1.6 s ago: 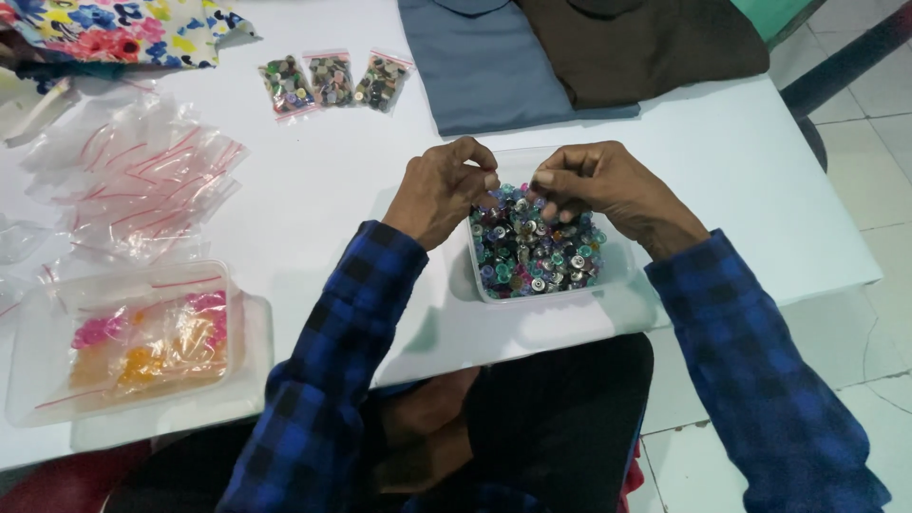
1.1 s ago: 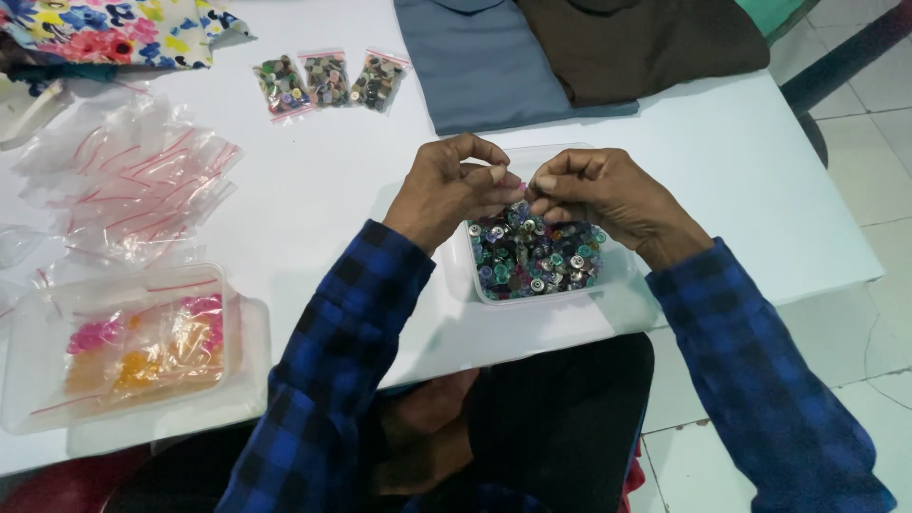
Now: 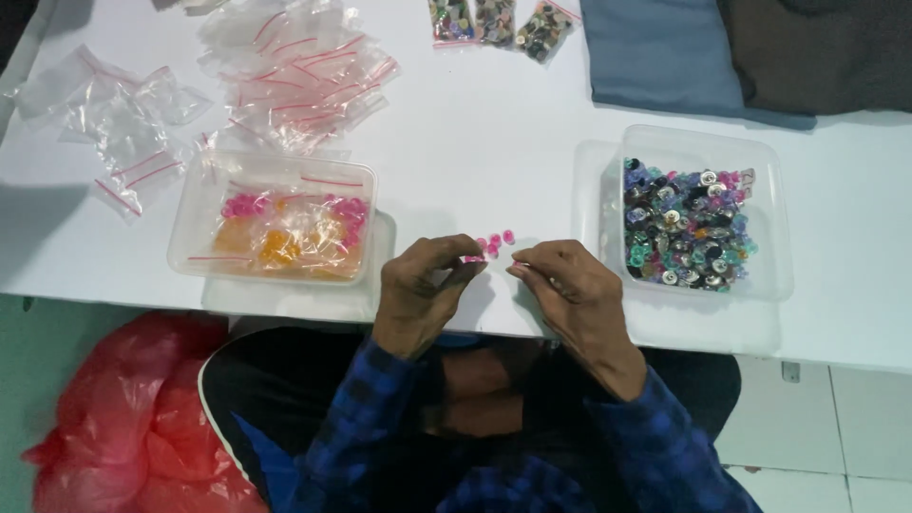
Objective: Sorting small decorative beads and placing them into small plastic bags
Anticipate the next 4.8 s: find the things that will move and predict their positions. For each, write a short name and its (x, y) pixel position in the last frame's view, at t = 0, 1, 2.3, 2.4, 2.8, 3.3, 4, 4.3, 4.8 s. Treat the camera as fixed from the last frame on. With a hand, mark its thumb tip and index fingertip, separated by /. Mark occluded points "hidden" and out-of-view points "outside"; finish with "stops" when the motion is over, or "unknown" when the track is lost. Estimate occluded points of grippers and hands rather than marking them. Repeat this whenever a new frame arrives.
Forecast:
left hand: (475, 263)/(479, 247) (479, 257)/(481, 233) (478, 235)/(472, 206) (494, 235)/(496, 214) (658, 194)/(677, 187) (662, 193)/(672, 171) (674, 204)/(686, 196) (665, 195)/(672, 190) (666, 186)/(678, 182)
right hand: (513, 263)/(515, 257) (496, 254)/(505, 215) (526, 265)/(535, 243) (576, 301)/(587, 275) (691, 187)/(685, 184) (702, 173)/(690, 171) (691, 209)/(686, 173) (734, 183)/(719, 176) (768, 183)/(740, 177)

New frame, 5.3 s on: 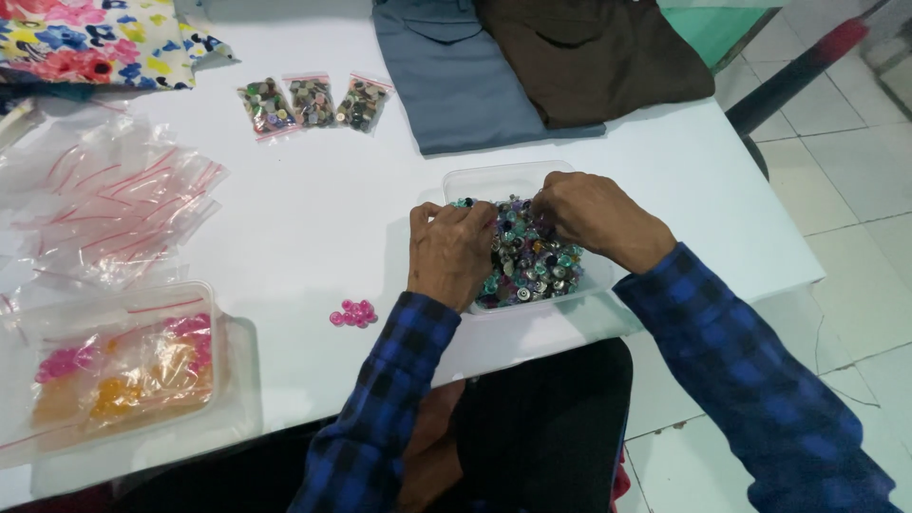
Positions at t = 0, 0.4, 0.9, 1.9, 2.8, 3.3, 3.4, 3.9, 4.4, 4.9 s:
small clear zip bag with red seal: hidden hidden hidden hidden (189, 236) (210, 239) (242, 265) (421, 367) (418, 390) (385, 422)
left hand: (488, 226)/(492, 221) (501, 209)/(501, 209) (319, 341)/(306, 334) (299, 316)/(292, 294) (294, 313)/(292, 292) (331, 314)/(273, 284) (326, 332)/(258, 285) (409, 414)/(340, 428) (454, 431)/(424, 429) (372, 450)/(376, 442)
right hand: (552, 223)/(540, 220) (535, 206)/(523, 197) (387, 340)/(365, 350) (347, 328)/(339, 319) (227, 219)/(220, 216) (251, 239)/(247, 222) (282, 270)/(285, 253) (454, 366)/(460, 362) (459, 413)/(449, 415) (407, 447)/(395, 443)

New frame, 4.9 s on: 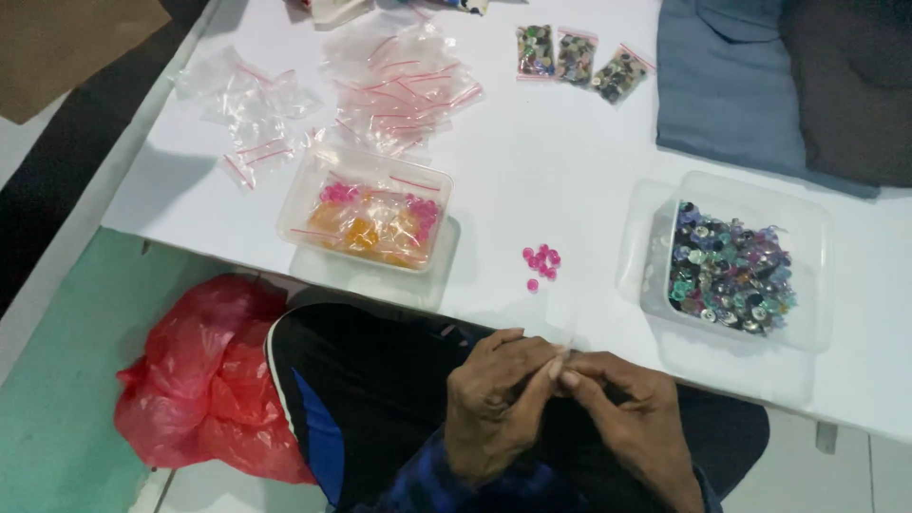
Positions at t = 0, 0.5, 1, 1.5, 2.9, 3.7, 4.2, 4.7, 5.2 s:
small clear zip bag with red seal: (564, 346) (522, 305) (548, 354) (529, 290) (522, 250) (514, 245) stops
left hand: (557, 360)/(563, 355) (531, 339)/(528, 325) (541, 386)/(525, 362) (512, 286)/(485, 292) (510, 239)/(514, 239) (506, 229)/(514, 224) (509, 241)/(514, 230) (515, 214)/(516, 218) (512, 230)/(513, 224)
right hand: (565, 377)/(553, 369) (562, 379)/(546, 345) (597, 401)/(563, 362) (556, 313)/(529, 253) (565, 260)/(558, 250) (550, 233)/(552, 212) (531, 240)/(527, 229) (543, 233)/(540, 222) (564, 269)/(545, 252)

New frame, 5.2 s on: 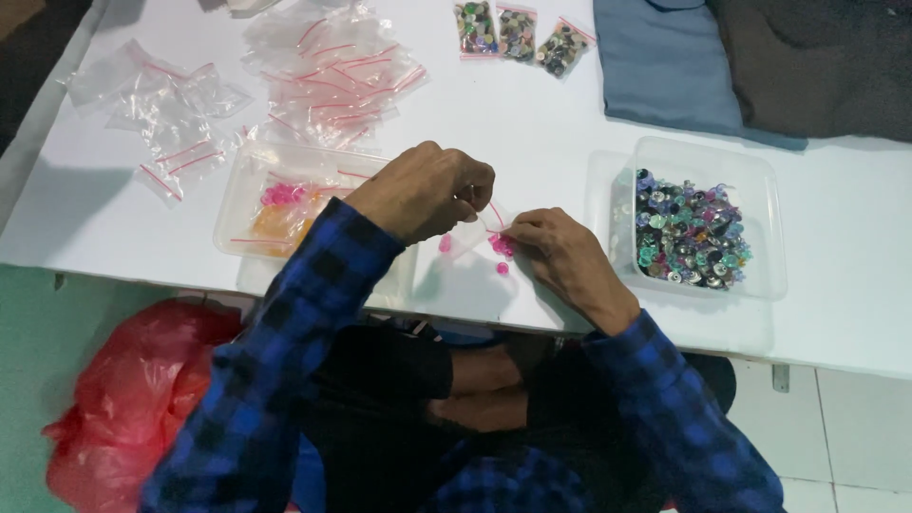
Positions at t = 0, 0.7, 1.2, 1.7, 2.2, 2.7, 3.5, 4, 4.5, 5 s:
small clear zip bag with red seal: (469, 232) (465, 233) (468, 230) (466, 226) (469, 229) (469, 228) (468, 228) (471, 232) (474, 231) (497, 224)
bunch of pink beads: (500, 245) (495, 249) (495, 249) (497, 247) (453, 243) (451, 241) (455, 239) (462, 241) (461, 243) (483, 241)
left hand: (470, 217)/(471, 211) (468, 219)/(470, 215) (469, 219)/(475, 210) (459, 217)/(461, 210) (464, 220)/(468, 211) (459, 218)/(465, 210) (459, 217)/(463, 208) (468, 214)/(471, 208) (466, 214)/(468, 209) (514, 184)/(505, 165)
right hand: (527, 251)/(506, 236) (503, 211)/(492, 203) (491, 213)/(489, 187) (497, 260)/(509, 246) (521, 254)/(514, 243) (522, 244)/(518, 231) (491, 248)/(490, 239) (486, 208)/(488, 192) (472, 230)/(494, 178) (534, 203)/(538, 159)

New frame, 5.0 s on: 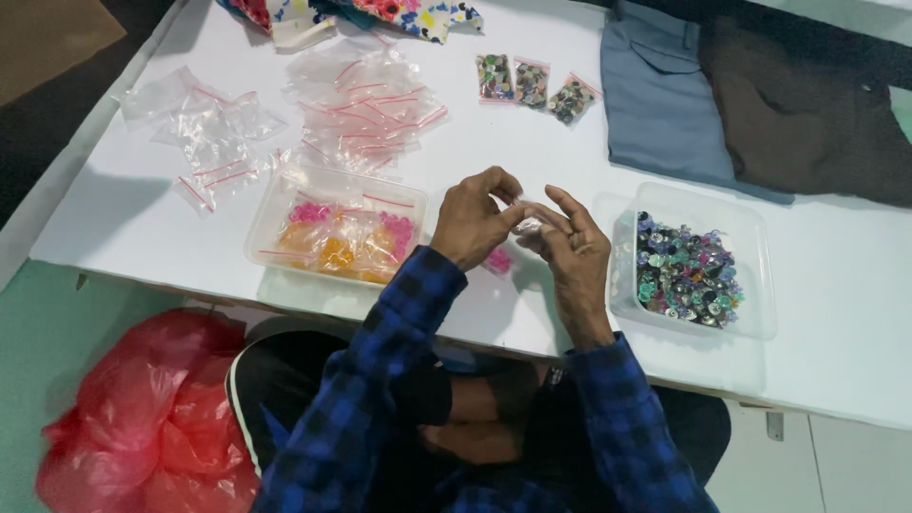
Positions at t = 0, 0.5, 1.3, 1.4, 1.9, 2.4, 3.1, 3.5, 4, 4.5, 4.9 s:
small clear zip bag with red seal: (510, 247) (510, 254) (519, 199) (520, 199) (508, 210) (515, 214) (350, 211) (305, 219) (307, 219) (312, 218) (318, 227)
bunch of pink beads: (497, 261) (500, 266) (535, 203) (537, 205) (522, 213) (528, 217) (360, 204) (309, 212) (308, 212) (313, 211) (317, 218)
left hand: (528, 211)/(520, 194) (519, 214)/(516, 208) (485, 199)/(474, 172) (490, 206)/(475, 173) (518, 214)/(488, 176) (510, 203)/(497, 193) (323, 204)/(301, 193) (283, 215)/(271, 197) (296, 222)/(287, 222) (300, 222)/(286, 221) (309, 202)/(285, 207)
right hand: (546, 229)/(551, 190) (529, 218)/(524, 205) (530, 219)/(557, 193) (529, 219)/(550, 192) (533, 217)/(551, 194) (528, 223)/(545, 204) (365, 204)/(375, 170) (319, 223)/(307, 186) (323, 244)/(310, 215) (332, 239)/(316, 215) (318, 225)/(326, 213)

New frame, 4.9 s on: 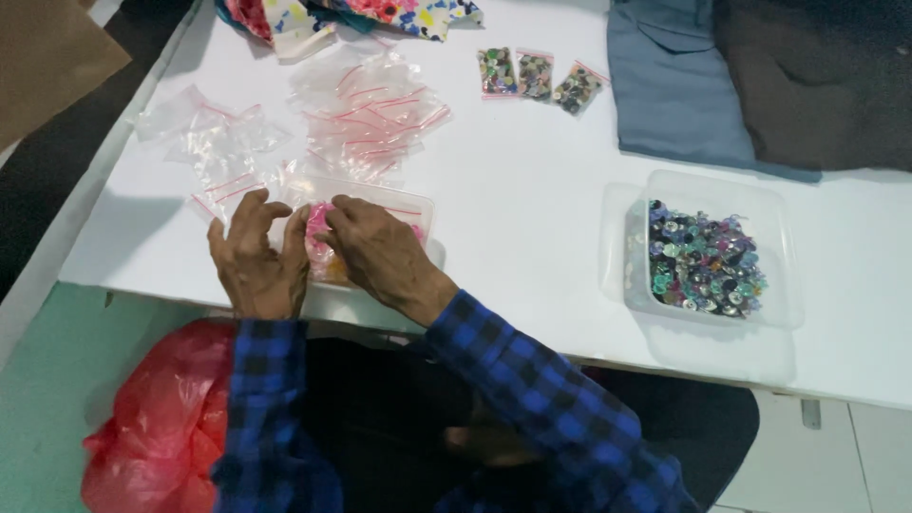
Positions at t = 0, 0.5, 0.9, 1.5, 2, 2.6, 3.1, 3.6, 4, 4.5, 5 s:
left hand: (310, 211)/(287, 217) (310, 198)/(307, 199) (650, 249)/(656, 237) (692, 229)/(708, 209) (706, 239)/(709, 222) (697, 227)/(700, 221) (689, 221)/(696, 215) (687, 227)/(697, 219) (684, 228)/(690, 221) stops
right hand: (321, 233)/(328, 221) (380, 236)/(397, 238) (738, 220)/(725, 212) (722, 231)/(713, 230) (731, 223)/(724, 221) (730, 221)/(703, 216) (764, 256)/(720, 250) (747, 239)/(727, 231) (704, 231)/(692, 227) (716, 241)/(704, 227) (719, 227)/(704, 219)

